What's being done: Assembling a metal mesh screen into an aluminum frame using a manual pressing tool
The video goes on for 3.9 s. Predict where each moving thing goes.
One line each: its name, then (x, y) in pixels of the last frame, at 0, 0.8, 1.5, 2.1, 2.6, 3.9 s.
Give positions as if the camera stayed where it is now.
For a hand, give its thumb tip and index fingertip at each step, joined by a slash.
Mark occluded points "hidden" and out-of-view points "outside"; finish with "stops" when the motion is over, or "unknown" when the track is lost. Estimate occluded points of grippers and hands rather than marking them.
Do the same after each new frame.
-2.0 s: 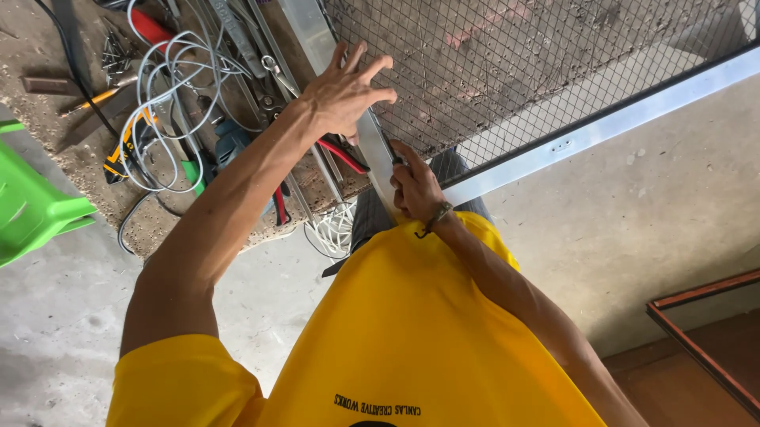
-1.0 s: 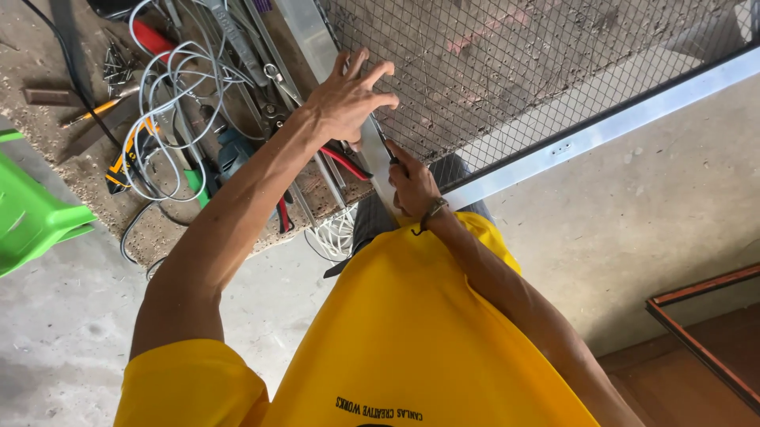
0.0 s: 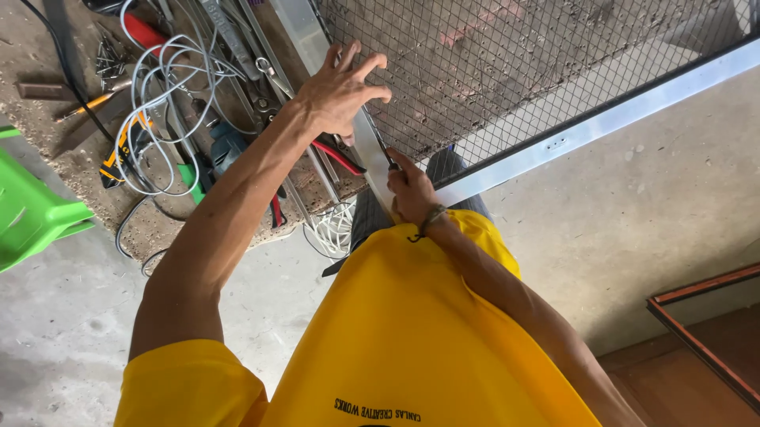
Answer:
black-handled screwdriver: (392, 165) (381, 140) (373, 124) (372, 120) (368, 116) (360, 97)
left hand: (348, 143)/(387, 97) (348, 150)/(394, 82) (335, 133)/(360, 67) (330, 121)/(364, 66) (330, 121)/(361, 69) (323, 113)/(348, 42)
right hand: (394, 174)/(386, 151) (382, 143)/(377, 124) (375, 129)/(364, 112) (374, 125)/(363, 103) (372, 122)/(359, 99) (364, 102)/(351, 81)

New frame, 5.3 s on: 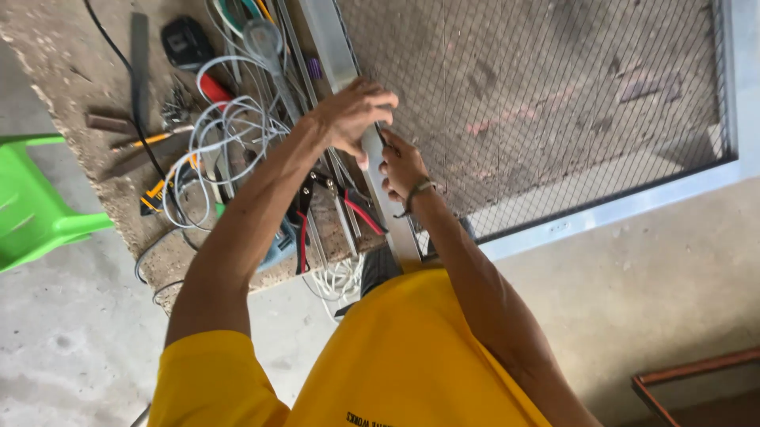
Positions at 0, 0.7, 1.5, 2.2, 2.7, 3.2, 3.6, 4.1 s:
black-handled screwdriver: (385, 142) (385, 148) (395, 153) (379, 122) (373, 118) (371, 111) (371, 112) (365, 95)
left hand: (363, 173)/(386, 125) (362, 171)/(386, 128) (344, 135)/(376, 60) (339, 128)/(373, 80) (339, 129)/(373, 81) (339, 125)/(372, 82) (339, 125)/(371, 82) (336, 126)/(382, 62)
right hand: (388, 151)/(386, 129) (388, 150)/(385, 136) (393, 164)/(389, 143) (383, 128)/(377, 116) (379, 121)/(370, 107) (377, 113)/(371, 99) (377, 117)/(370, 99) (373, 108)/(362, 92)

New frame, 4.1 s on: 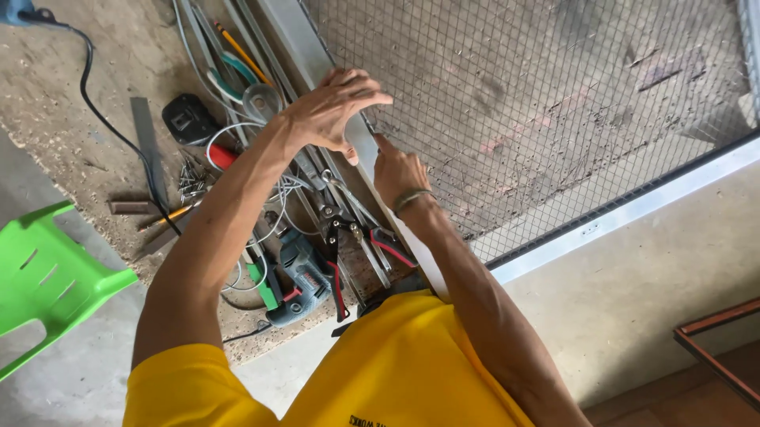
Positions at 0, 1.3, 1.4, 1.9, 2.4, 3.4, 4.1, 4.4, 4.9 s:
black-handled screwdriver: (376, 139) (378, 136) (378, 135) (375, 131) (359, 108) (367, 119) (356, 102) (356, 98) (384, 131)
left hand: (352, 171)/(387, 100) (348, 155)/(365, 90) (348, 155)/(366, 89) (346, 155)/(365, 91) (345, 152)/(365, 90) (337, 141)/(358, 62) (337, 139)/(357, 45) (336, 139)/(354, 40) (339, 140)/(359, 58)
right hand: (387, 152)/(372, 134) (385, 140)/(372, 122) (386, 139)/(373, 122) (382, 135)/(370, 116) (367, 136)/(358, 107) (374, 125)/(362, 105) (364, 104)/(352, 86) (363, 102)/(349, 84) (387, 135)/(379, 113)

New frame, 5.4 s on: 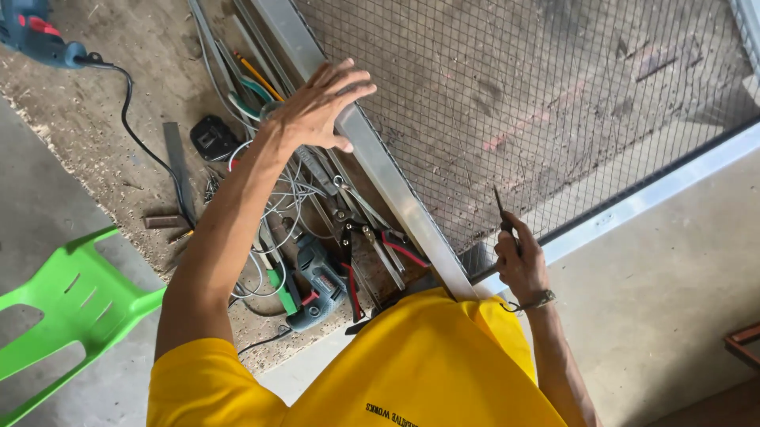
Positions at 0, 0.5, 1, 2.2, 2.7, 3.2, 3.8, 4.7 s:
black-handled screwdriver: (506, 223) (516, 242) (441, 217) (475, 223) (437, 215) (434, 212) (419, 202) (473, 253)
left hand: (348, 154)/(372, 86) (355, 170)/(385, 116) (386, 210)/(426, 157) (392, 219)/(440, 168) (394, 227)/(435, 177) (396, 227)/(435, 175) (397, 225)/(436, 175) (410, 237)/(451, 201)
right hand: (503, 235)/(502, 215) (512, 255)/(514, 235) (446, 223)/(437, 204) (477, 236)/(472, 215) (443, 221)/(429, 210) (440, 220)/(428, 208) (426, 217)/(420, 199) (474, 265)/(468, 239)

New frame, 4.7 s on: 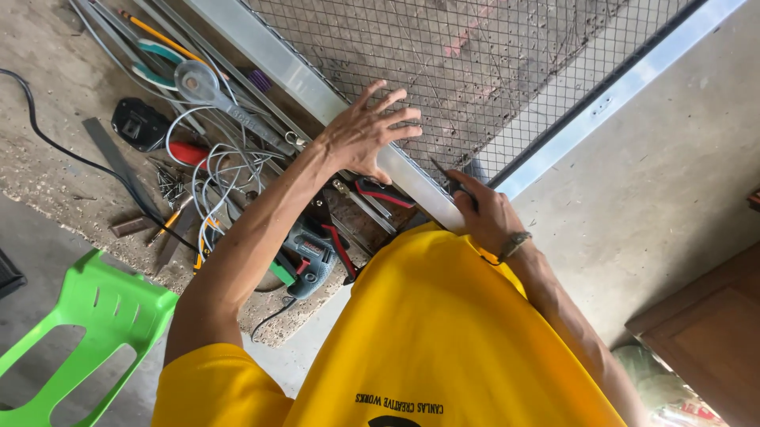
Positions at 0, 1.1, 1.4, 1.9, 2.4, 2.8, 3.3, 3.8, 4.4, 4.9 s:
black-handled screwdriver: (455, 185) (471, 215) (465, 216) (489, 230) (485, 228) (484, 224) (501, 223) (513, 209) (518, 199) (513, 209)
left hand: (387, 182)/(421, 131) (419, 206)/(439, 159) (418, 207)/(439, 159) (441, 227)/(468, 190) (442, 225)/(467, 191) (442, 225)/(465, 191) (442, 222)/(465, 189) (474, 237)/(451, 167) (504, 225)/(466, 165) (503, 222)/(465, 158)
right hand: (458, 198)/(447, 170) (481, 224)/(463, 206) (472, 224)/(460, 206) (496, 240)/(481, 217) (493, 233)/(480, 218) (490, 231)/(477, 217) (504, 232)/(502, 217) (522, 218)/(506, 198) (529, 203)/(508, 192) (520, 214)/(503, 204)

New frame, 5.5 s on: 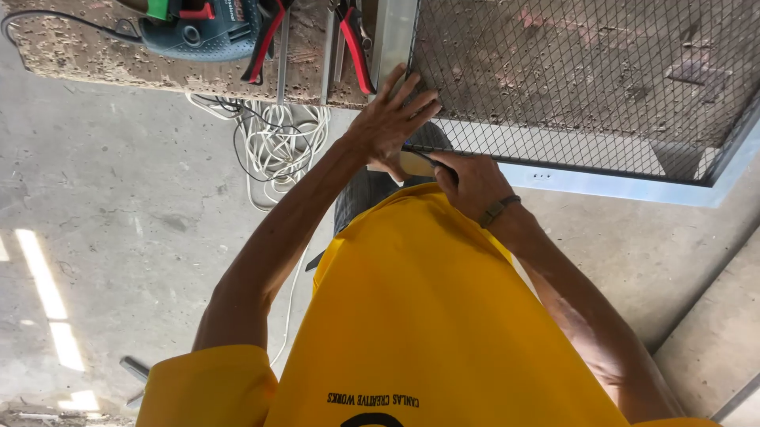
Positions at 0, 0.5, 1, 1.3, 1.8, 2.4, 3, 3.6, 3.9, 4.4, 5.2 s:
black-handled screwdriver: (438, 165) (437, 163) (430, 164) (416, 150) (437, 164) (425, 152) (439, 159) (422, 160) (422, 159) (428, 162) (450, 168)
left hand: (408, 194)/(441, 104) (410, 195)/(442, 105) (409, 197)/(442, 105) (410, 197)/(443, 106) (409, 193)/(441, 104) (409, 198)/(442, 107) (409, 191)/(440, 105) (408, 192)/(442, 104) (409, 196)/(442, 105) (412, 194)/(441, 105) (405, 193)/(448, 118)
right hand: (439, 169)/(429, 153) (441, 171)/(429, 153) (435, 169)/(424, 154) (420, 168)/(422, 161) (443, 170)/(431, 154) (434, 164)/(438, 175) (445, 163)/(436, 151) (430, 174)/(421, 157) (429, 171)/(421, 154) (432, 165)/(422, 155) (456, 173)/(446, 157)

